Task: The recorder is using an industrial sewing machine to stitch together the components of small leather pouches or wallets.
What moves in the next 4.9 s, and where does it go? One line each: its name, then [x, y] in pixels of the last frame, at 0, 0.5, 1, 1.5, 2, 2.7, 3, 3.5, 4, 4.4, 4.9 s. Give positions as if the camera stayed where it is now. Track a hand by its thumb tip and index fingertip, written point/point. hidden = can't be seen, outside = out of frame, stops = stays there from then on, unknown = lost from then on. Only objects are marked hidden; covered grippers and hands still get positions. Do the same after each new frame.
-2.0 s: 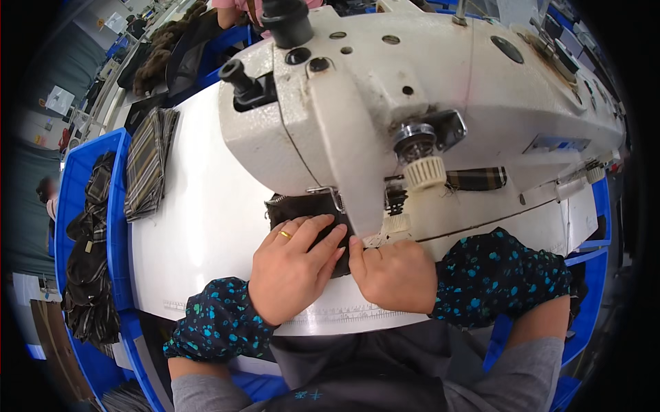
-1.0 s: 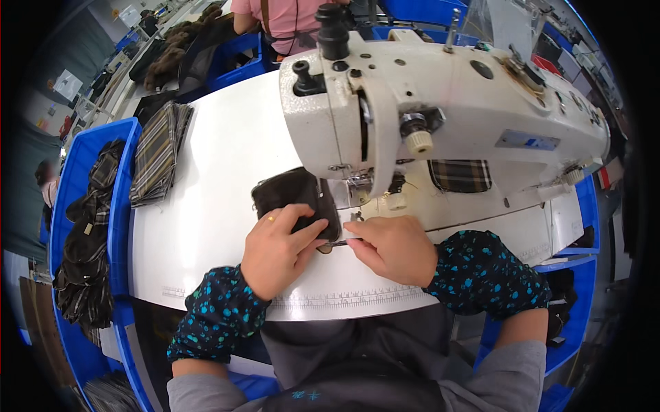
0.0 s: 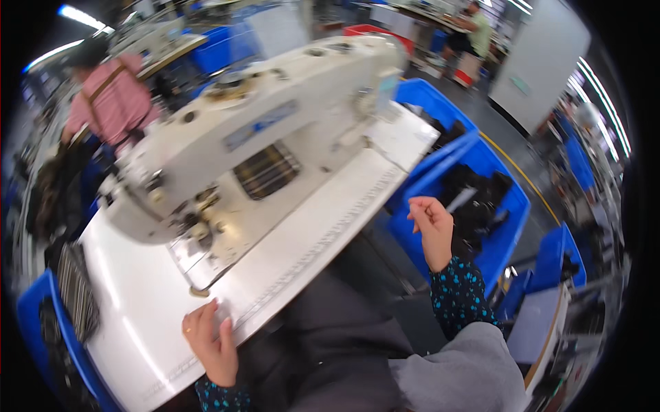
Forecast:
rounded plaid pouch panel: [266, 170] [271, 179] [228, 275] [179, 294] [179, 294] [179, 293] [179, 292] [178, 294] [180, 294] [177, 294] [184, 290]
bundle of plaid zippered pouch pieces: [50, 326] [50, 326] [50, 326] [50, 326] [50, 326] [46, 350] [48, 348] hidden [56, 317] [46, 310] [58, 335]
left hand: [227, 321]/[215, 305] [243, 322]/[227, 307] [233, 321]/[217, 305] [72, 311]/[64, 307] [53, 324]/[51, 351] unknown
right hand: [410, 209]/[410, 202] [273, 176]/[280, 170] [262, 302]/[244, 292] [219, 309]/[193, 301] stops

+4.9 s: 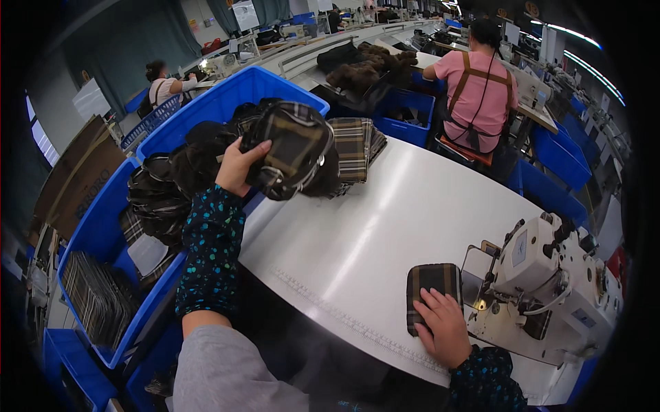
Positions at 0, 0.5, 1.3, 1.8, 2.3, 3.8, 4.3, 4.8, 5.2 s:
rounded plaid pouch panel: [434, 298] [433, 296] [440, 302] [448, 308] [448, 308] hidden hidden hidden hidden
bundle of plaid zippered pouch pieces: [292, 148] [287, 216] [281, 220] stops
dark-lined zippered pouch piece: hidden hidden [341, 337] [399, 397] [420, 411] [421, 316] [425, 320] stops
left hand: [267, 145]/[266, 135] [277, 221]/[258, 202] [314, 302]/[310, 306] [385, 390]/[386, 387] [378, 397]/[382, 397] [453, 302]/[452, 297] stops
right hand: [418, 326]/[417, 303] [413, 321]/[414, 298] [427, 328]/[435, 312] [399, 400]/[396, 403] outside [444, 349]/[446, 333] [444, 350]/[448, 338] [444, 351]/[448, 346] [447, 350]/[453, 346]

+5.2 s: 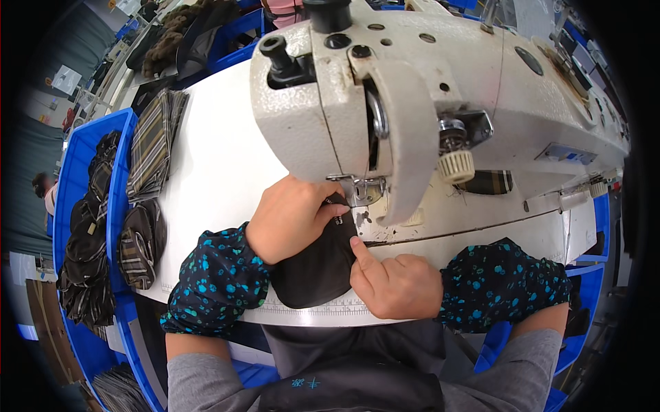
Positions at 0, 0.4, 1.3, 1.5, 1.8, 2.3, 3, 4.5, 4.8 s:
dark-lined zippered pouch piece: [312, 256] [315, 255] [319, 210] [319, 209] [314, 200] [318, 194] [321, 191] [312, 189] [318, 183]
left hand: [339, 207]/[336, 199] [338, 208]/[334, 189] [339, 163]/[339, 147] [334, 162]/[335, 146] [332, 243]/[338, 209] [329, 226]/[340, 201] [334, 225]/[339, 199] [334, 204]/[340, 188] [339, 197]/[342, 178]
right hand: [367, 272]/[373, 264] [368, 271]/[376, 267] [372, 235]/[373, 230] [375, 230]/[375, 224] [369, 219]/[367, 216] [373, 215]/[368, 202] [377, 217]/[376, 216] [373, 236]/[366, 215] [372, 227]/[358, 212]

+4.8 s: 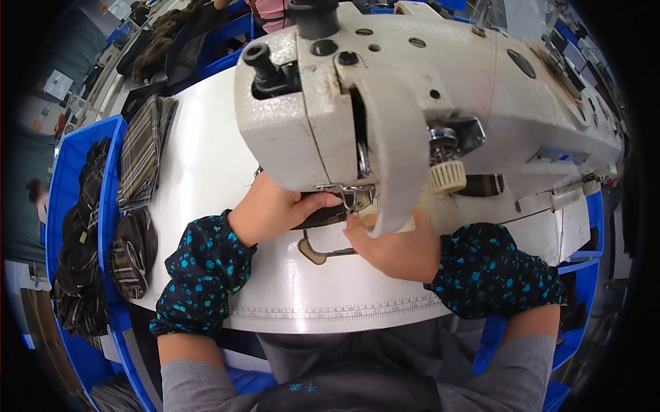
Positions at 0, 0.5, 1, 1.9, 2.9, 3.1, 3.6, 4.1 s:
dark-lined zippered pouch piece: [307, 190] [305, 188] [305, 190] hidden [298, 190] [298, 189] [296, 207] [300, 225]
left hand: [329, 203]/[330, 183] [332, 219]/[336, 200] [332, 217]/[334, 199] [313, 195]/[318, 174] [334, 207]/[332, 176] [338, 208]/[334, 179] [331, 197]/[327, 172] [326, 197]/[319, 178]
right hand: [363, 232]/[348, 217] [362, 222]/[353, 219] [375, 233]/[360, 212] [359, 243]/[362, 239] [364, 222]/[355, 212] [367, 220]/[360, 211] [372, 234]/[359, 225] [364, 240]/[350, 226]

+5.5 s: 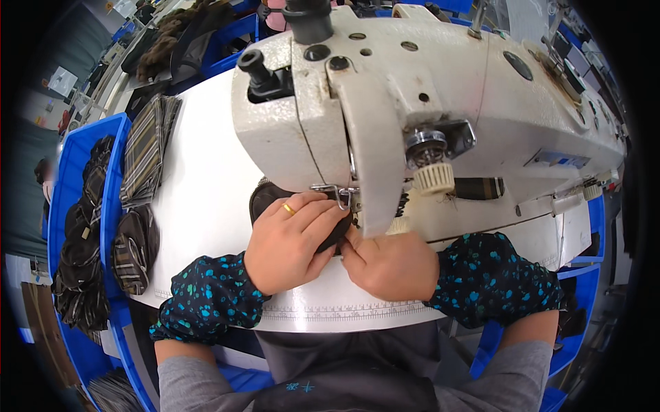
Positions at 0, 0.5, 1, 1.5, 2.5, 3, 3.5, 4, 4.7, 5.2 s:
dark-lined zippered pouch piece: [302, 216] [302, 205] [303, 207] [306, 215] [300, 216] [299, 201] stops
left hand: [326, 244]/[343, 212] [314, 227]/[320, 210] [315, 231]/[325, 212] [326, 246]/[323, 207] [330, 251]/[337, 231] [333, 231]/[340, 218] [335, 214]/[340, 202] [335, 218]/[340, 209] [334, 227]/[339, 214] [331, 225]/[337, 213]
right hand: [353, 263]/[354, 245] [366, 222]/[368, 225] [363, 222]/[369, 222] [365, 230]/[368, 232] [364, 260]/[369, 257] [370, 249]/[359, 228] [374, 243]/[357, 220] [364, 226]/[357, 218] [376, 249]/[368, 233] [367, 241]/[356, 224]

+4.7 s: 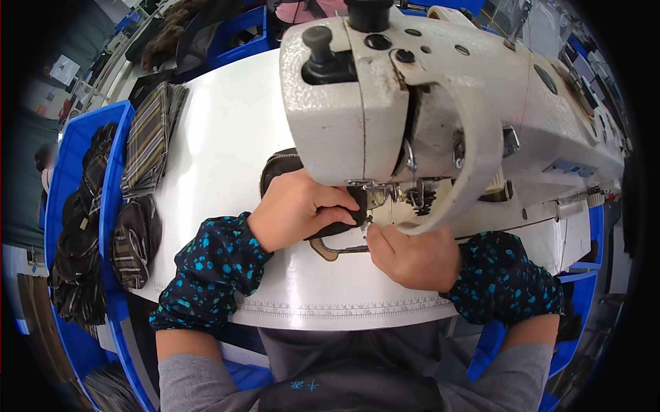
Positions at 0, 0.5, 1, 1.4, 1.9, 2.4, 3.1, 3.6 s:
dark-lined zippered pouch piece: [313, 194] [311, 193] [304, 192] [305, 198] [310, 222] [315, 236] [316, 233] [316, 225]
left hand: [345, 223]/[350, 210] [343, 222]/[349, 209] [343, 201]/[345, 187] [341, 197]/[345, 181] [344, 200]/[345, 177] [348, 194]/[340, 177] [306, 252]/[335, 222] [326, 249]/[347, 227]
right hand: [386, 247]/[379, 230] [378, 239]/[367, 221] [380, 227]/[365, 205] [374, 218]/[377, 211] [372, 231]/[359, 212] [370, 232]/[357, 218] [365, 237]/[374, 229] [361, 276]/[356, 253]

